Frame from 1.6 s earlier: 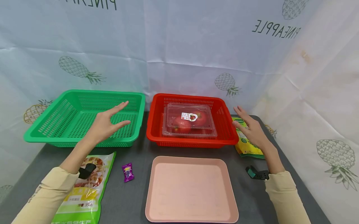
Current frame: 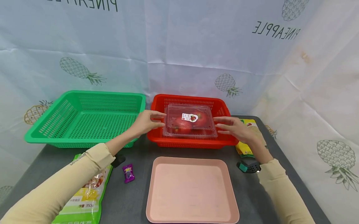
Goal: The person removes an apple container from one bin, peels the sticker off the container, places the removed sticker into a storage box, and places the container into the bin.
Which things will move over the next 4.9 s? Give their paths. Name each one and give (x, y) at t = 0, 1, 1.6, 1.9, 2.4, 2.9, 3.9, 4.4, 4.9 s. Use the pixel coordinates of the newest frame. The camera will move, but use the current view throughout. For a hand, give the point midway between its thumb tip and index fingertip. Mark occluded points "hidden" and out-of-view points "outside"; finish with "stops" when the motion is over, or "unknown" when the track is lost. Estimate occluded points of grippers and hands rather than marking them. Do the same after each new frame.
clear plastic container of red apples: (190, 121) (190, 121) (190, 121) (190, 121) (190, 121) (190, 121) (190, 118) (190, 115) (191, 113)
white fruit label sticker: (190, 118) (190, 118) (190, 118) (190, 118) (190, 118) (190, 118) (190, 116) (190, 112) (191, 110)
left hand: (164, 120) (172, 123) (173, 121) (173, 121) (174, 130) (174, 130) (171, 127) (168, 125) (170, 124)
right hand: (216, 123) (212, 121) (209, 121) (209, 121) (208, 127) (211, 132) (210, 127) (212, 125) (215, 123)

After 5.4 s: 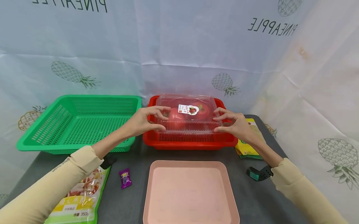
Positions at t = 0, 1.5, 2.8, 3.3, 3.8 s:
clear plastic container of red apples: (188, 114) (188, 142) (184, 172) (183, 184) (183, 190)
white fruit label sticker: (188, 110) (188, 137) (184, 166) (185, 178) (184, 186)
left hand: (165, 126) (158, 165) (150, 207) (150, 218) outside
right hand: (215, 124) (225, 161) (225, 196) (223, 207) (220, 216)

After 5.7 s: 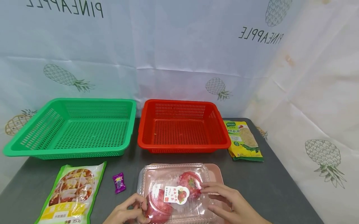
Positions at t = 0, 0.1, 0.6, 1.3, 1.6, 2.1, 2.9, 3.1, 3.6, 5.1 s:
left hand: (145, 223) outside (142, 223) (142, 223) (143, 223) outside outside outside outside outside
right hand: (205, 202) (201, 201) (193, 201) (191, 200) (189, 201) (185, 199) (184, 198) (184, 196) (183, 200) (187, 195)

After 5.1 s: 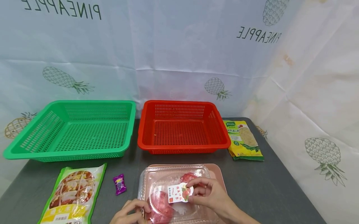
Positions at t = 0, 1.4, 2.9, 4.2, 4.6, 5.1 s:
clear plastic container of red apples: (177, 198) hidden (169, 189) (143, 191) (138, 193) (135, 194)
white fruit label sticker: (180, 193) (187, 188) (211, 175) (203, 189) (198, 189) (194, 193)
right hand: (188, 195) (194, 189) (220, 175) (209, 187) (203, 190) (198, 195)

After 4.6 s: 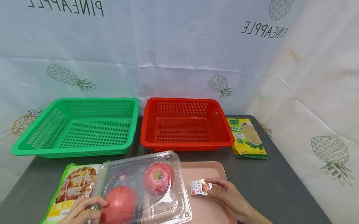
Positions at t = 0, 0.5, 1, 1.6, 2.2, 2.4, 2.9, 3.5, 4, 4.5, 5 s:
clear plastic container of red apples: (141, 190) (138, 191) (140, 193) (142, 193) (143, 194) (143, 194) (144, 193) (150, 192) (150, 190) (148, 185) (137, 161)
white fruit label sticker: (201, 187) (196, 191) stops
left hand: outside outside outside outside outside outside outside outside outside (108, 217) (95, 190)
right hand: (206, 188) (201, 193) (201, 194) (201, 196) (200, 196) (202, 196) (204, 194) (185, 209) (186, 210) (187, 204) (173, 174)

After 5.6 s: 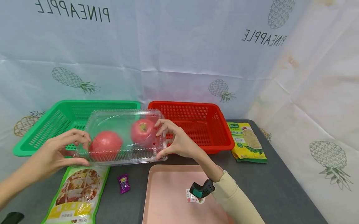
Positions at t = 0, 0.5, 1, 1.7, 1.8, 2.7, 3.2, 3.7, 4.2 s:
clear plastic container of red apples: (125, 138) (108, 124) (95, 119) (91, 119) (90, 118) (87, 120) (87, 122) (88, 124) (89, 128)
left hand: (84, 160) (69, 140) (59, 134) (60, 128) (60, 124) (56, 129) (56, 132) (58, 130) (62, 134)
right hand: (156, 147) (138, 130) (121, 123) (114, 124) (113, 124) (109, 125) (109, 129) (109, 131) (109, 135)

